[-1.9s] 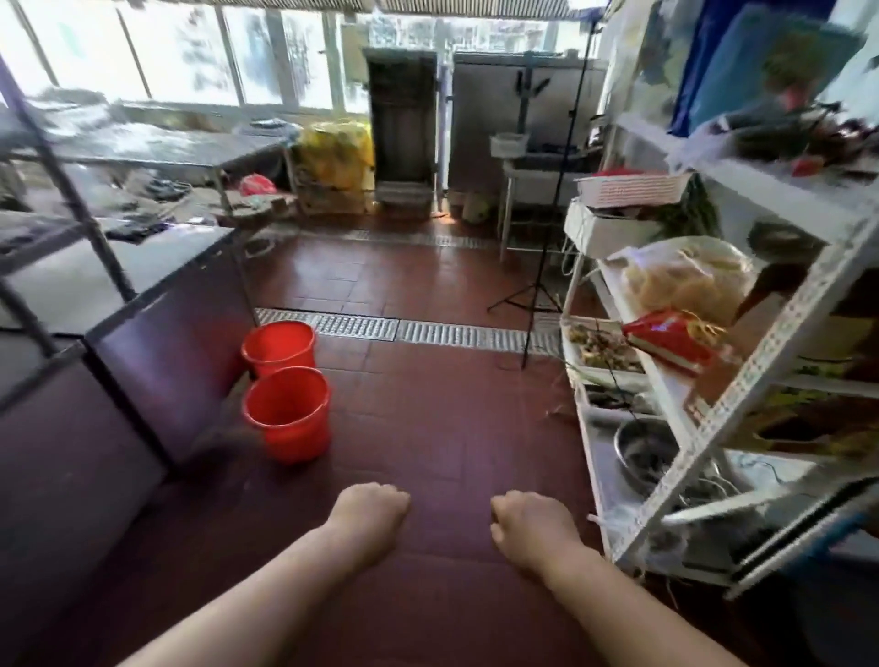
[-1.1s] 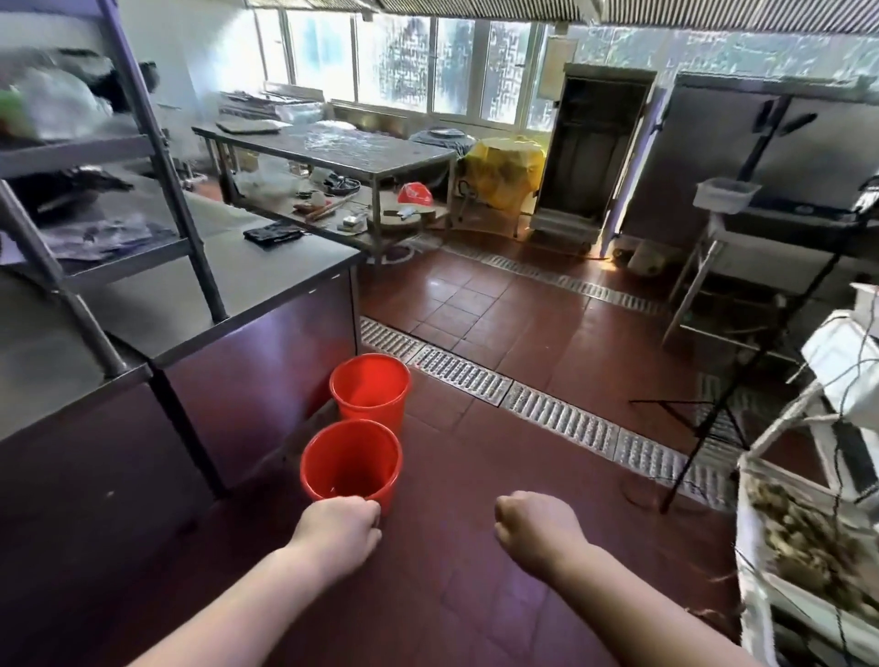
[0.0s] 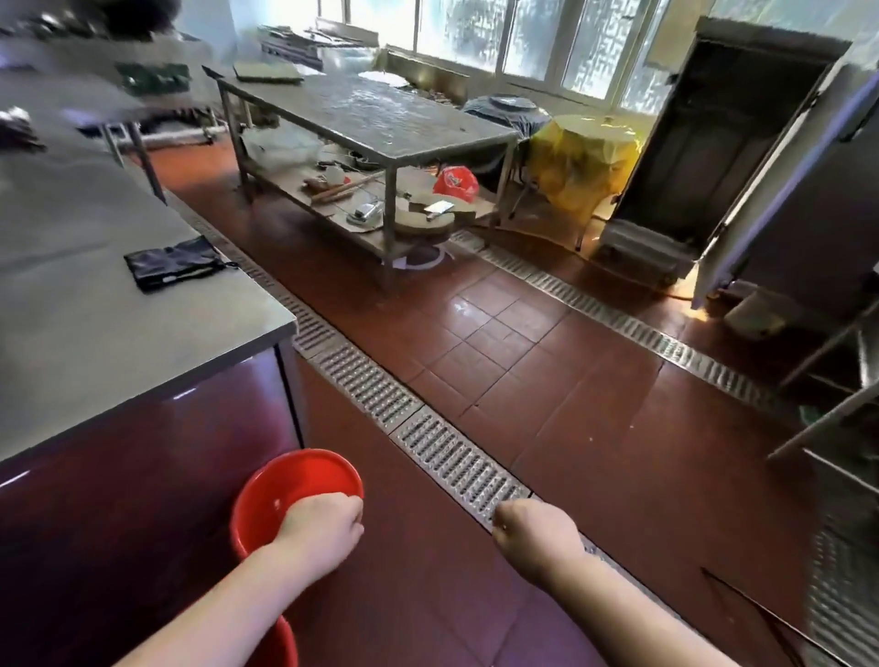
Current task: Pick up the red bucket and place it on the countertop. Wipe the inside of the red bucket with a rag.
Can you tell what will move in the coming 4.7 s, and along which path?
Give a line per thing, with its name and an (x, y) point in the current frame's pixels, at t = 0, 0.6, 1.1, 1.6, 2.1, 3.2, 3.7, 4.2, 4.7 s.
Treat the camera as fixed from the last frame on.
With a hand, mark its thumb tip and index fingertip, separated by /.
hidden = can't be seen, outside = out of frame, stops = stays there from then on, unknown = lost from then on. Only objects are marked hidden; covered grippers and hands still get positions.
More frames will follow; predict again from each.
red plastic bucket: (293, 503) (293, 503) (293, 503) (293, 503) (299, 512) (198, 430) (113, 286) (26, 266) outside
left hand: (362, 517)/(354, 515) (322, 416)/(317, 421) (268, 429)/(267, 439) (321, 477)/(326, 474) (327, 527)/(322, 552) (285, 451)/(251, 497) (198, 312)/(151, 330) (101, 277)/(58, 286) (65, 278)/(17, 283)
right hand: (497, 520)/(505, 528) (411, 358)/(414, 364) (329, 344)/(329, 352) (311, 397)/(316, 401) (313, 453)/(295, 444) (294, 335)/(278, 313) (248, 241)/(243, 213) (161, 224)/(146, 204) (165, 263)/(142, 253)

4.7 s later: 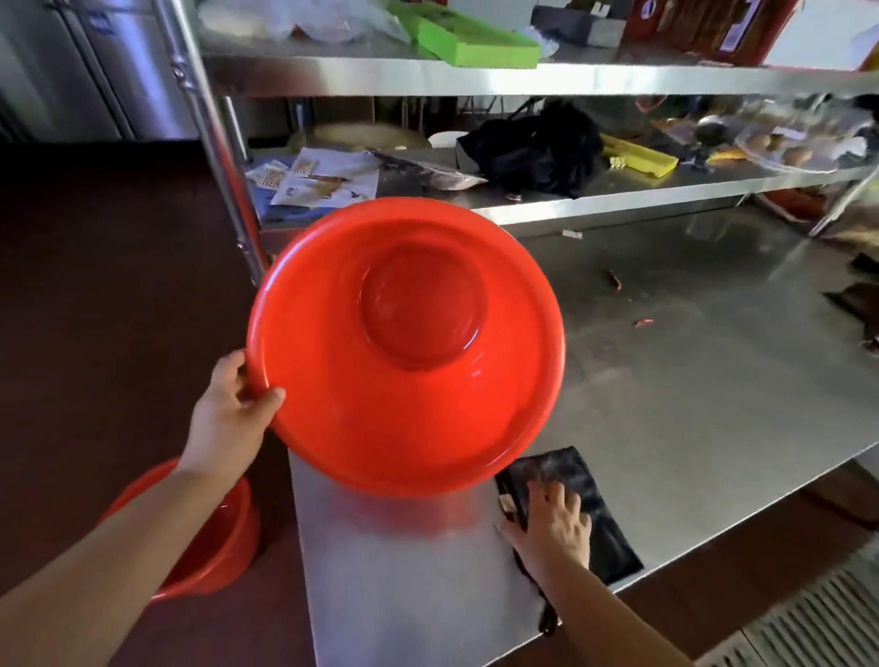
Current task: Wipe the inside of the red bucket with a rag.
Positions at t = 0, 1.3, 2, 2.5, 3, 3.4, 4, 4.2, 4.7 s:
red plastic bucket: (407, 344) (428, 426) (408, 415) (437, 413) (410, 407) (398, 393) (415, 394) (397, 388) (410, 383)
dark rag with yellow underside: (570, 516) (374, 515) (435, 425) (420, 461) (398, 458) (420, 400) (385, 504) (397, 442) (410, 407)
left hand: (279, 388)/(252, 350) (275, 488)/(274, 477) (267, 462)/(276, 456) (292, 508)/(288, 490) (259, 469)/(254, 462) (253, 478)/(249, 468) (275, 491)/(261, 490) (249, 472)/(239, 465) (279, 501)/(277, 481)
right hand: (498, 509)/(531, 477) (323, 537)/(341, 499) (379, 412)/(399, 385) (355, 455)/(379, 422) (338, 446)/(362, 415) (361, 395)/(375, 365) (313, 496)/(333, 450) (335, 429)/(352, 396) (350, 400)/(367, 372)

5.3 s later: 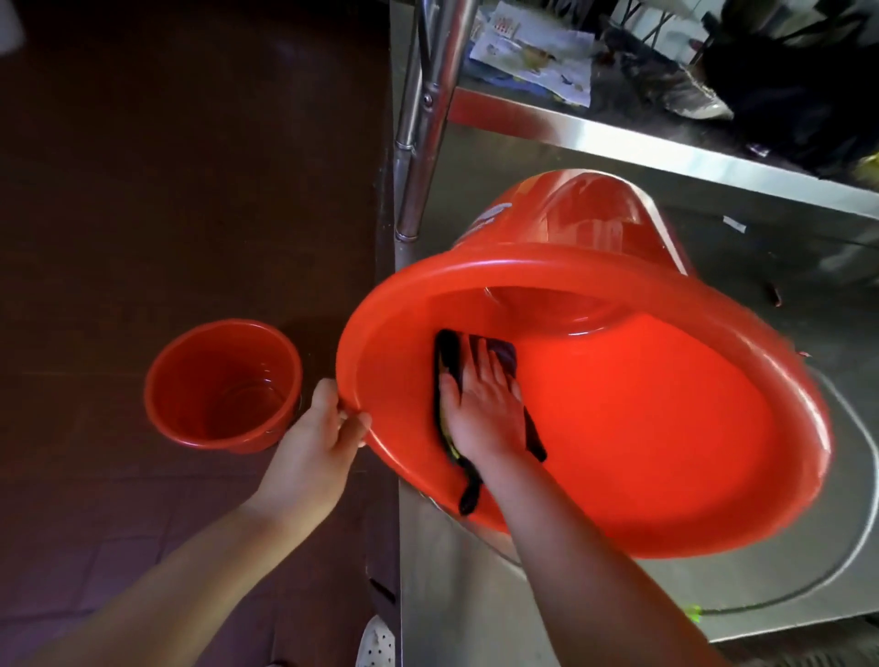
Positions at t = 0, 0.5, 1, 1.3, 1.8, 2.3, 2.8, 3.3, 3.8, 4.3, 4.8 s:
red plastic bucket: (584, 364) (578, 378) (596, 385) (594, 380) (601, 385) (615, 389) (619, 400) (621, 399) (602, 400) (595, 399) (597, 391)
dark rag with yellow underside: (483, 403) (496, 378) (468, 426) (523, 371) (452, 459) (536, 379) (467, 451) (529, 391) (488, 414) (497, 415) (533, 380)
left hand: (363, 415)/(366, 404) (364, 438)/(364, 405) (369, 408)/(364, 395) (373, 374)/(367, 350) (384, 423)/(385, 397) (402, 360)/(385, 343) (389, 414)/(388, 407) (398, 364)/(388, 335) (362, 389)/(356, 378) (377, 318)/(356, 337) (369, 419)/(340, 384)
right hand: (445, 375)/(468, 338) (458, 351)/(483, 323) (428, 402)/(453, 355) (485, 350)/(503, 316) (410, 435)/(440, 387) (499, 356)/(518, 325) (429, 427)/(459, 379) (493, 367)/(509, 331) (452, 385)/(479, 350) (459, 391)/(476, 348) (499, 354)/(522, 333)

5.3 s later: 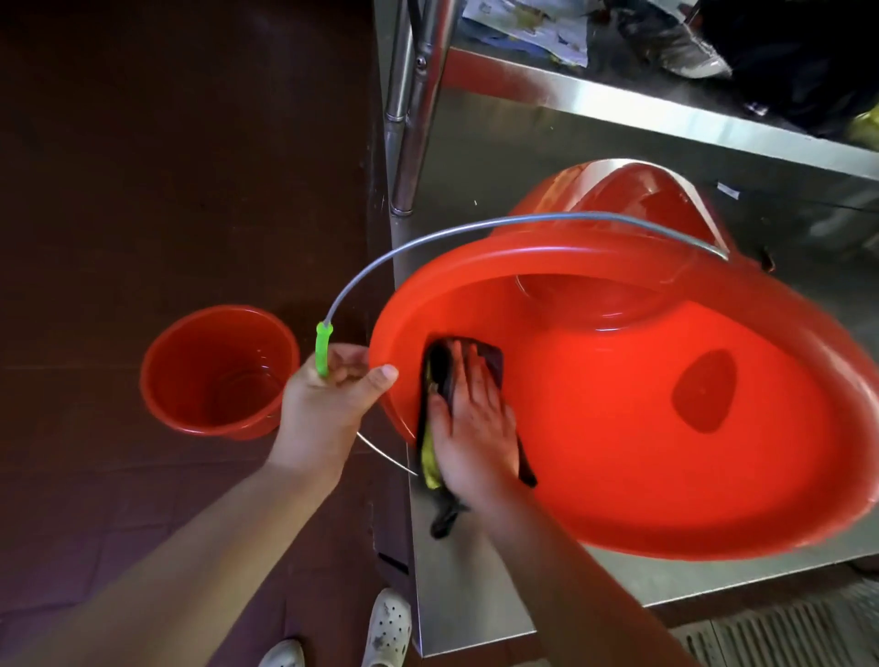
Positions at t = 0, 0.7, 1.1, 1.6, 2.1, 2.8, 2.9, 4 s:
red plastic bucket: (628, 362) (622, 370) (609, 377) (605, 375) (629, 385) (615, 375) (621, 377) (598, 380)
dark rag with yellow underside: (470, 415) (506, 384) (490, 405) (526, 361) (486, 430) (513, 381) (489, 422) (468, 465)
left hand: (396, 372)/(378, 357) (415, 376)/(395, 352) (389, 354)/(362, 354) (405, 395)/(390, 380) (410, 382)/(394, 372) (409, 434)/(407, 413) (409, 436)/(407, 413) (390, 440)/(372, 417)
right hand: (434, 394)/(460, 342) (473, 357)/(502, 325) (454, 386)/(470, 340) (489, 336)/(510, 310) (453, 409)/(468, 356) (477, 356)/(500, 322) (450, 398)/(476, 352) (428, 447)/(452, 404)

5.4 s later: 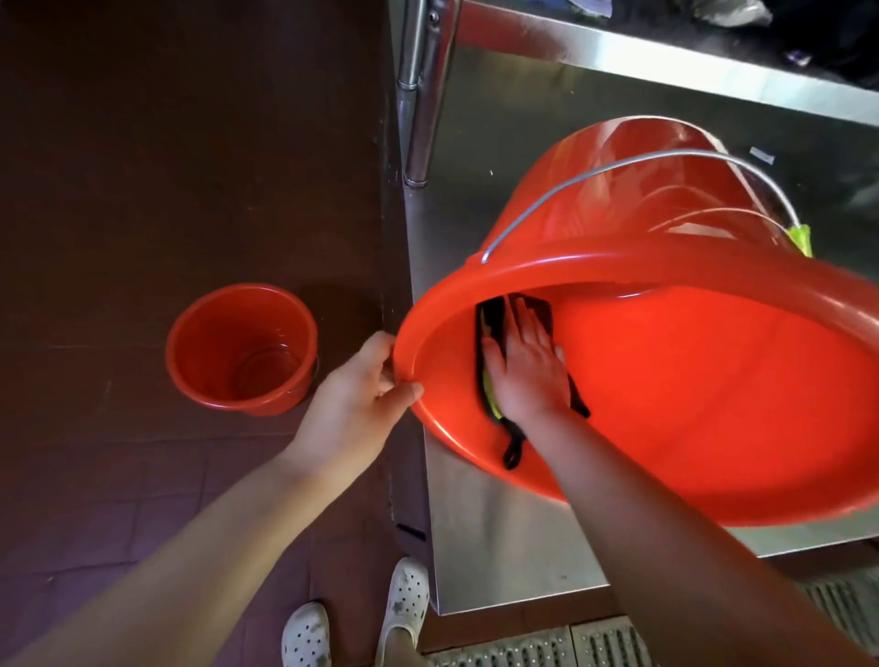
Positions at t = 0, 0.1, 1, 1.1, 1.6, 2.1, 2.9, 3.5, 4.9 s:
red plastic bucket: (652, 330) (649, 334) (640, 335) (644, 334) (640, 346) (652, 360) (642, 367) (642, 379) (690, 499)
dark rag with yellow underside: (525, 364) (539, 347) (507, 374) (533, 356) (532, 365) (520, 379) (473, 427) (543, 354) (473, 541)
left hand: (419, 385)/(418, 364) (416, 369)/(416, 347) (408, 340)/(405, 319) (410, 326)/(407, 308) (412, 393)/(408, 365) (400, 348)/(391, 337) (406, 386)/(382, 372) (399, 331)/(381, 315) (454, 288)/(423, 275)
right hand: (486, 339)/(506, 298) (501, 323)/(519, 288) (471, 357)/(486, 309) (499, 333)/(515, 294) (494, 338)/(520, 307) (486, 357)/(502, 314) (433, 410)/(456, 353) (506, 327)/(528, 298) (425, 491)/(452, 423)

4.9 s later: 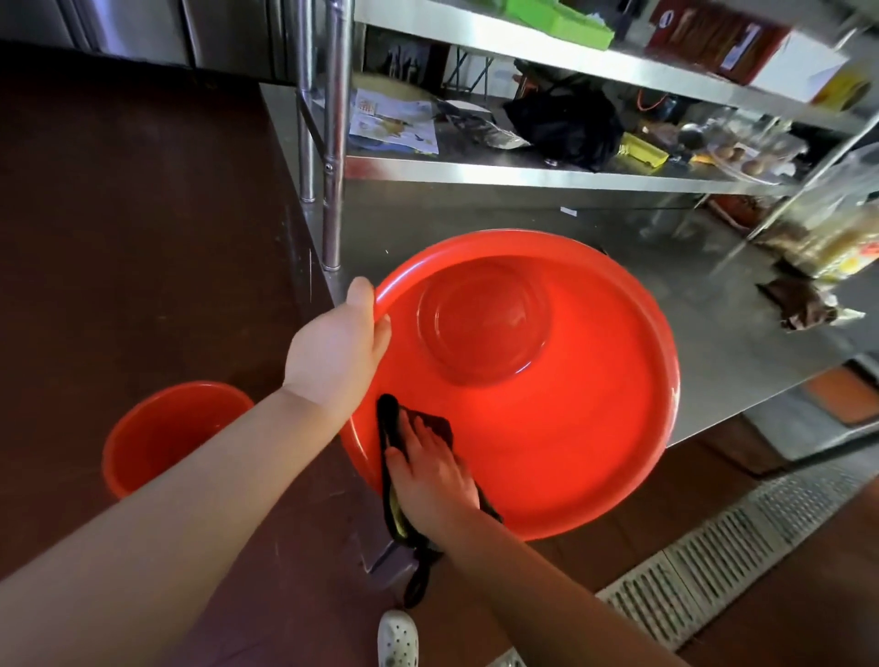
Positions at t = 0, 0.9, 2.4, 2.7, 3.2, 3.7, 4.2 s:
red plastic bucket: (508, 382) (527, 380) (514, 276) (501, 271) (482, 269) (495, 275) (497, 275)
dark rag with yellow underside: (426, 474) (593, 462) (458, 334) (465, 290) (489, 298) (465, 342) (495, 298)
left hand: (379, 313)/(363, 310) (427, 285)/(418, 283) (388, 235)/(378, 223) (377, 232)/(363, 223) (351, 243)/(348, 231) (369, 232)/(355, 222) (368, 243)/(362, 232)
right hand: (389, 449)/(396, 409) (542, 463)/(546, 437) (445, 378)/(429, 350) (453, 291)/(436, 264) (470, 307)/(475, 269) (453, 369)/(431, 347) (481, 306)/(473, 265)

